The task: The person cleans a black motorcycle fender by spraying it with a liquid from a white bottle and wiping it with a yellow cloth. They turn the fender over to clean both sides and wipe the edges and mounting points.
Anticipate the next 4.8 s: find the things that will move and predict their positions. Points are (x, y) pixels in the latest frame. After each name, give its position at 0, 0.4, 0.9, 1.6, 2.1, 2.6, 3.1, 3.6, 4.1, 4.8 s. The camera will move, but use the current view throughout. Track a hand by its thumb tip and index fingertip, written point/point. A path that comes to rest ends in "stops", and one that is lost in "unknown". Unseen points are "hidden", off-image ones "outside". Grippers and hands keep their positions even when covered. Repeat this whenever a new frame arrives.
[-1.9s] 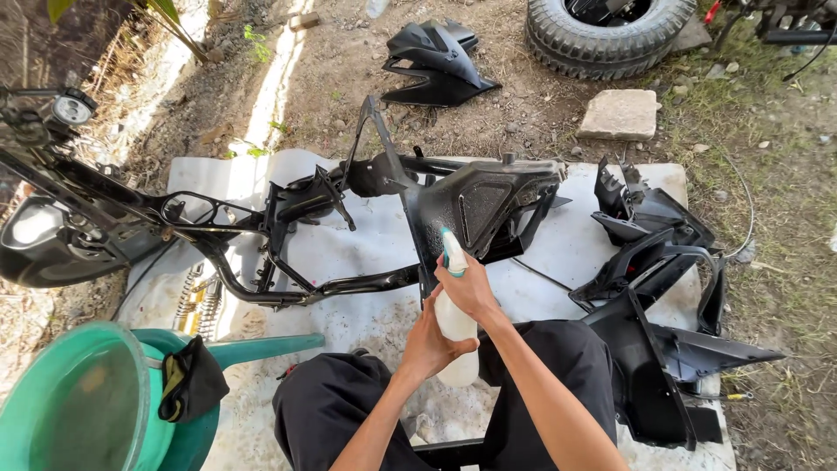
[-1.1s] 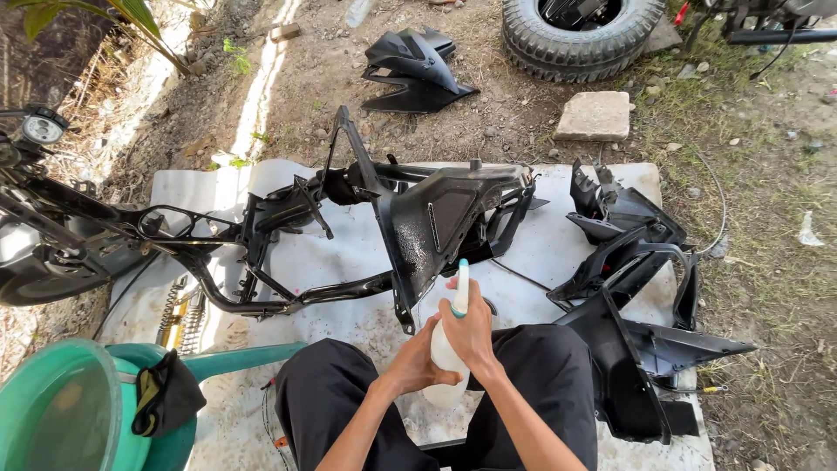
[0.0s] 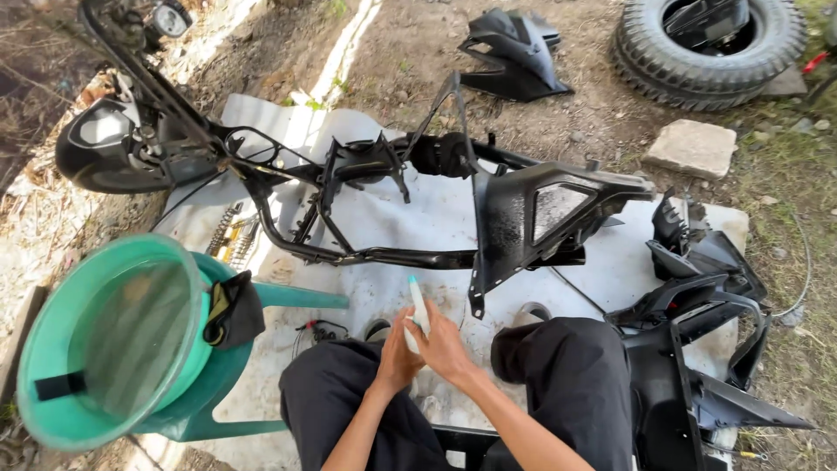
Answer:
white spray bottle with teal nozzle: (416, 330) (424, 321) (416, 311) (406, 303) stops
yellow and dark grey cloth: (233, 311) (233, 311) (233, 311) (233, 311) (263, 301) (264, 319) (349, 278) (521, 245) (547, 202) (536, 211)
left hand: (432, 351)/(413, 307) (412, 350)/(397, 321) (392, 319)/(374, 290) (346, 305)/(324, 281) (270, 341)/(248, 323) (257, 341)/(246, 340) (346, 279)/(333, 268) (464, 252)/(463, 238) (496, 255)/(493, 221) (493, 246)/(481, 217)
right hand: (405, 320)/(418, 311) (403, 315)/(413, 296) (402, 305)/(408, 292) (384, 294)/(388, 268) (280, 301)/(286, 288) (298, 301)/(300, 288) (364, 297)/(361, 269) (522, 248)/(518, 243) (535, 249)/(533, 212) (530, 256)/(522, 223)

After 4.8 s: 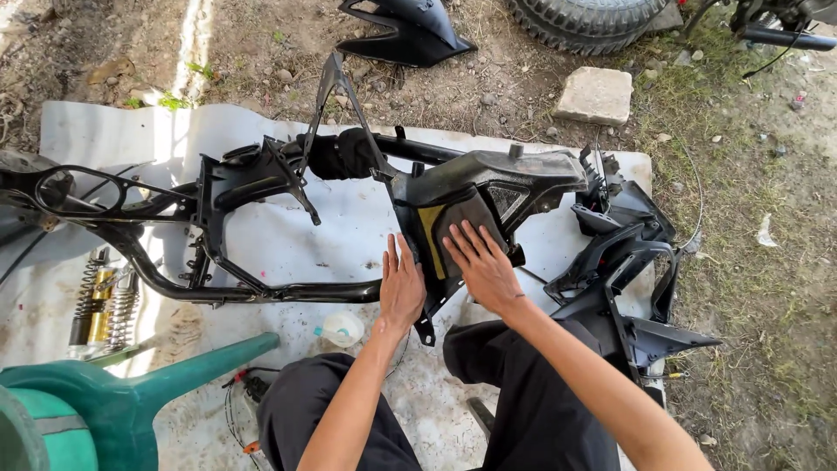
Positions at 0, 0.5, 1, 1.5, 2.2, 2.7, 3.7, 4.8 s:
yellow and dark grey cloth: (460, 232) (508, 176) (454, 247) (465, 229) (526, 180) (461, 263) (567, 176) (511, 177)
black motorcycle fender: (458, 207) (458, 211) (465, 200) (471, 199) (469, 211) (474, 201) (474, 208) (470, 209)
left hand: (419, 266)/(398, 235) (423, 267)/(402, 237) (424, 270)/(402, 235) (426, 274)/(406, 238) (427, 273)/(404, 236) (429, 265)/(406, 234) (439, 263)/(430, 230) (439, 258)/(417, 228)
right hand: (463, 271)/(447, 237) (517, 214)/(512, 171) (451, 298)/(442, 261) (487, 249)/(483, 224) (501, 231)/(501, 193) (455, 315)/(443, 281) (548, 219)/(544, 184) (478, 223)/(480, 182)

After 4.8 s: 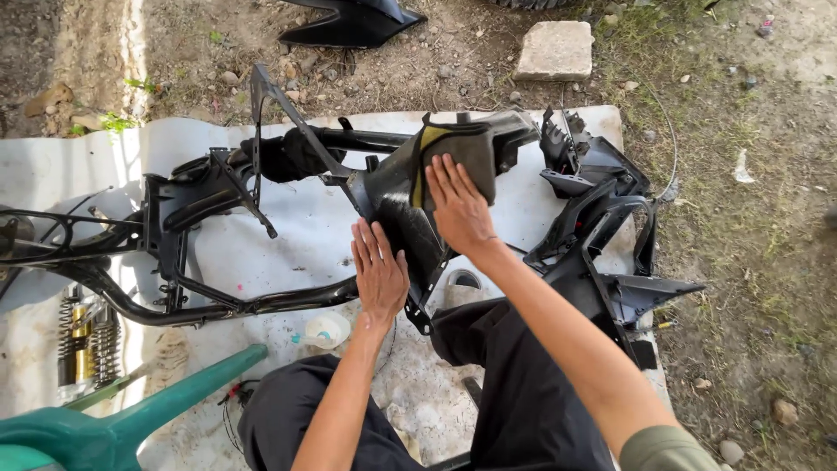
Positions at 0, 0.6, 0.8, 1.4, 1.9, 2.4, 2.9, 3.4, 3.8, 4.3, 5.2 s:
yellow and dark grey cloth: (456, 160) (404, 205) (389, 179) (410, 165) (464, 144) (407, 186) (460, 140) (453, 146) (448, 149) (463, 138) (468, 141)
black motorcycle fender: (425, 196) (431, 187) (432, 186) (432, 198) (427, 207) (434, 194) (428, 198) (399, 190) (413, 198) stops
left hand: (401, 251)/(374, 224) (398, 259)/(369, 233) (399, 260)/(371, 234) (400, 264)/(373, 237) (397, 262)/(371, 235) (394, 264)/(367, 239) (392, 261)/(368, 236) (424, 233)/(406, 200) (468, 245)/(462, 202) (441, 246)/(449, 214) (444, 245)/(453, 216)
right hand: (436, 210)/(431, 167) (405, 252)/(381, 223) (381, 222)/(365, 186) (410, 202)/(403, 172) (464, 167)/(461, 142) (420, 218)/(398, 190) (497, 148)/(492, 139) (472, 178)/(458, 138) (470, 178)/(462, 143) (488, 142)/(490, 143) (500, 142)/(506, 157)

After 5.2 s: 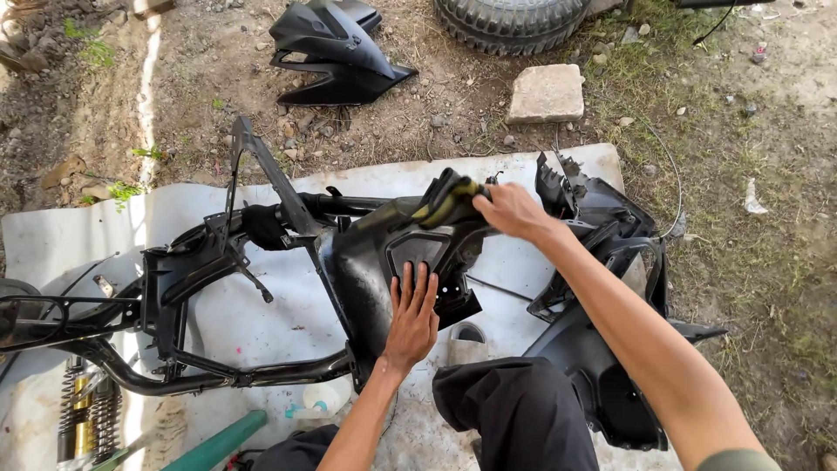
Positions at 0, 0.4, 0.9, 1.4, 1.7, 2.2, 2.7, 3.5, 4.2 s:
yellow and dark grey cloth: (449, 199) (424, 257) (478, 216) (465, 214) (423, 208) (390, 290) (388, 307) (374, 280) (414, 302)
black motorcycle fender: (396, 255) (389, 258) (396, 257) (383, 263) (386, 265) (401, 250) (401, 254) (416, 268) (390, 237)
left hand: (431, 305)/(437, 277) (433, 309)/(437, 285) (435, 305)/(439, 270) (353, 310)/(326, 288) (359, 315)/(331, 287) (368, 312)/(342, 283) (343, 290)/(331, 277) (342, 284)/(330, 264) (325, 274)/(313, 265)
right hand: (480, 199)/(489, 212) (458, 284)/(432, 250) (483, 249)/(472, 207) (470, 247)/(460, 205) (414, 240)/(401, 202) (394, 344)/(373, 307) (395, 347)/(362, 307) (366, 311)/(340, 264) (411, 332)/(385, 292)

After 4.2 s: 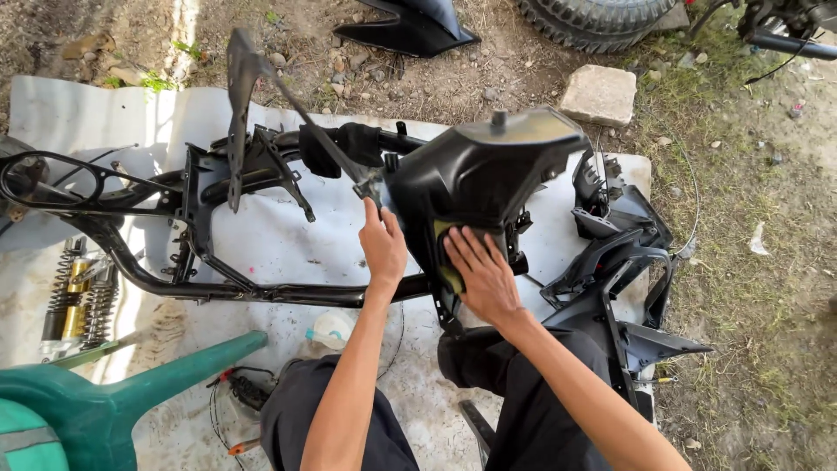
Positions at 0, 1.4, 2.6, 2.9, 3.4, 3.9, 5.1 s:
yellow and dark grey cloth: (468, 255) (456, 255) (472, 192) (526, 189) (454, 262) (541, 161) (480, 195)
black motorcycle fender: (460, 186) (448, 163) (479, 224) (474, 226) (470, 208) (459, 208) (492, 223)
left hand: (387, 208)/(372, 196) (359, 205)/(333, 195) (409, 222)/(382, 183) (421, 225)/(401, 186) (392, 208)/(387, 196) (381, 208)/(352, 178) (404, 211)/(393, 186)
right hand: (456, 284)/(444, 238) (447, 304)/(438, 242) (436, 244)/(432, 193) (503, 197)/(522, 164) (437, 320)/(422, 274) (489, 204)/(515, 158) (440, 236)/(445, 180)

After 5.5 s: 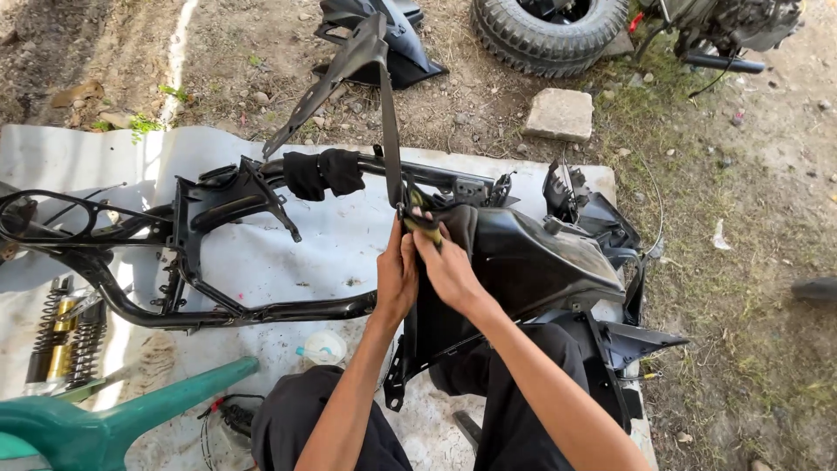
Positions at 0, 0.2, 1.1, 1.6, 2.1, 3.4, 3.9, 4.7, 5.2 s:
yellow and dark grey cloth: (429, 220) (435, 188) (518, 229) (580, 188) (478, 256) (448, 266) (452, 297) (424, 328) (443, 306)
black motorcycle fender: (490, 268) (490, 286) (456, 266) (412, 278) (412, 306) (400, 314) (403, 318) (395, 320) (395, 314)
left hand: (408, 234)/(399, 210) (415, 242)/(407, 216) (391, 211)/(384, 198) (386, 152)/(378, 139) (395, 217)/(393, 216) (392, 346)/(344, 328) (413, 349)/(364, 325) (381, 336)/(357, 321) (369, 333)/(359, 317)
right hand: (419, 234)/(418, 222) (425, 186)/(416, 205) (522, 242)/(522, 225) (599, 188)/(581, 181) (489, 270)/(486, 233) (436, 296)/(425, 258) (436, 338)/(425, 300) (429, 365)/(416, 320) (429, 339)/(438, 296)

